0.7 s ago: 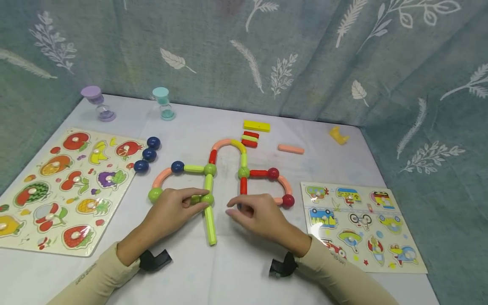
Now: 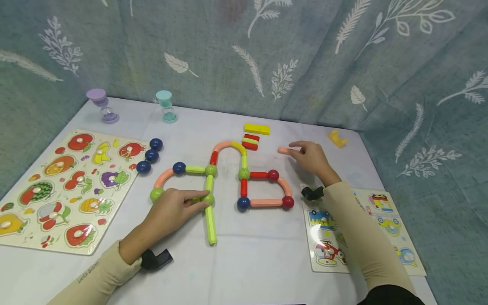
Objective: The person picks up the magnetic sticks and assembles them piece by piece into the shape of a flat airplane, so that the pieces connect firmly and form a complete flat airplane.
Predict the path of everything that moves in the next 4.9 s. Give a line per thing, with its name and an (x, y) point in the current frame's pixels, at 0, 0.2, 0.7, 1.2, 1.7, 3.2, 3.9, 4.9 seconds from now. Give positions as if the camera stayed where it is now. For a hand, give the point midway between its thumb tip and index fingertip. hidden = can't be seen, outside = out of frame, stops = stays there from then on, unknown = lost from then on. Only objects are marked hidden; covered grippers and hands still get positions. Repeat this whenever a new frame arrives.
long pink magnetic stick: (288, 152) (288, 151) (289, 153) (257, 184) (234, 227) stops
left hand: (201, 199) (201, 198) (201, 198) (201, 198) (202, 199) (201, 199) (200, 196) (135, 169)
right hand: (277, 149) (279, 151) (279, 154) (250, 185) (228, 225) (223, 227) stops

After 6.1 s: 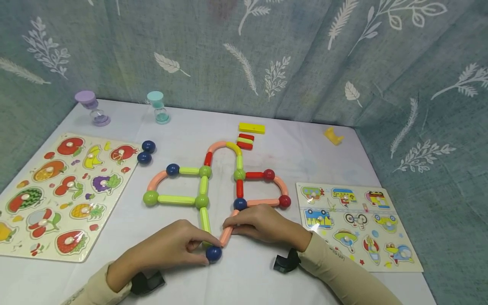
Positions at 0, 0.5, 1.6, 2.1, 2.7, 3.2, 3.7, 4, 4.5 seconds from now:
long pink magnetic stick: (228, 230) (228, 230) (228, 230) (228, 229) (228, 226) (230, 217) stops
blue magnetic ball: (213, 252) (216, 253) (216, 252) (217, 251) (216, 249) (215, 249) (216, 247) (217, 246) (217, 241)
short red magnetic stick: (245, 145) (245, 145) (245, 145) (245, 145) (245, 145) (245, 145) (245, 146) (251, 150) (247, 192)
left hand: (207, 253) (203, 243) (206, 244) (207, 250) (206, 248) (205, 248) (205, 247) (206, 246) (207, 241)
right hand: (220, 228) (221, 228) (220, 228) (219, 226) (227, 207) (240, 144) (241, 150) (247, 155) (243, 199)

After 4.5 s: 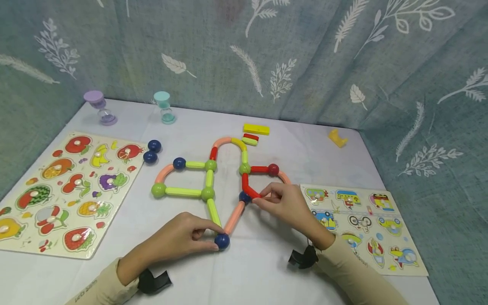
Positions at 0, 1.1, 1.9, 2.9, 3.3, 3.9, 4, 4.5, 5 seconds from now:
short red magnetic stick: (252, 193) (236, 253) (226, 256) stops
short red magnetic stick: (251, 136) (251, 136) (251, 136) (251, 136) (251, 136) (254, 135) (255, 129) (219, 171) (211, 231)
left hand: (212, 240) (212, 238) (212, 237) (232, 147) (247, 136) (243, 134) (243, 132) (209, 172) (200, 233)
right hand: (248, 200) (233, 261) (222, 262) (213, 236) stops

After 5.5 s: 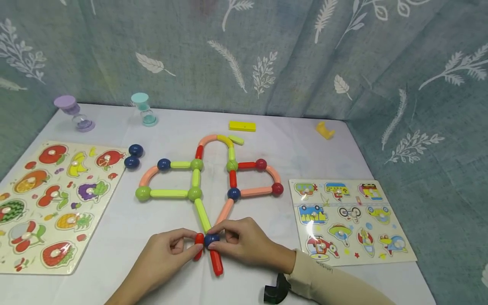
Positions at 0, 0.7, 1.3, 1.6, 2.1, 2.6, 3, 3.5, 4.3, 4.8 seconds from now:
blue magnetic ball: (132, 163) (132, 163) (132, 163) (132, 163) (132, 163) (132, 163) (132, 163) (131, 162) (140, 186) (178, 263)
short red magnetic stick: (198, 246) (201, 254) (199, 259) stops
left hand: (193, 243) (197, 256) (196, 252) (195, 252) (196, 253) (196, 252) (141, 185) (123, 165) (133, 189) (169, 261)

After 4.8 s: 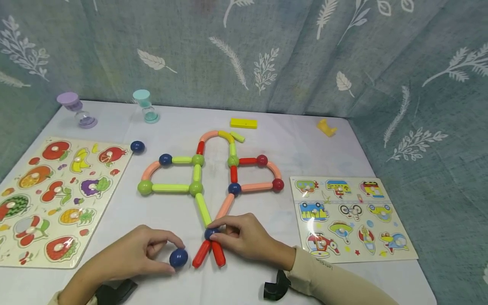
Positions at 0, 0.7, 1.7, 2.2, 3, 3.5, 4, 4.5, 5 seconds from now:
blue magnetic ball: (178, 258) (192, 276) stops
blue magnetic ball: (137, 147) (137, 147) (137, 147) (137, 147) (149, 166) (194, 245) (227, 276) (227, 272) (226, 273)
left hand: (169, 256) (177, 276) (162, 227) (129, 144) (144, 167) (185, 243) (222, 277) stops

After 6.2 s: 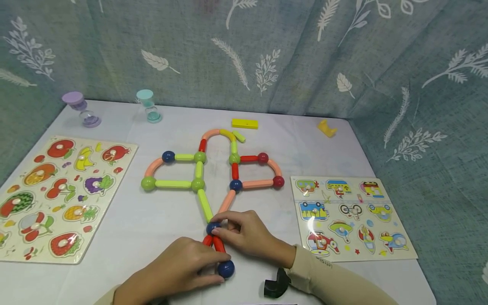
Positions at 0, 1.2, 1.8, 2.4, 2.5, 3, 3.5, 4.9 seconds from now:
short lime green magnetic stick: (239, 136) (239, 136) (237, 135) (245, 139) (239, 153) (206, 261) (207, 270) (216, 262)
left hand: (218, 270) (185, 267) (182, 269) (186, 265) stops
right hand: (204, 227) (233, 154) (233, 139) (241, 146) (236, 159) (207, 258) (206, 268) (210, 263)

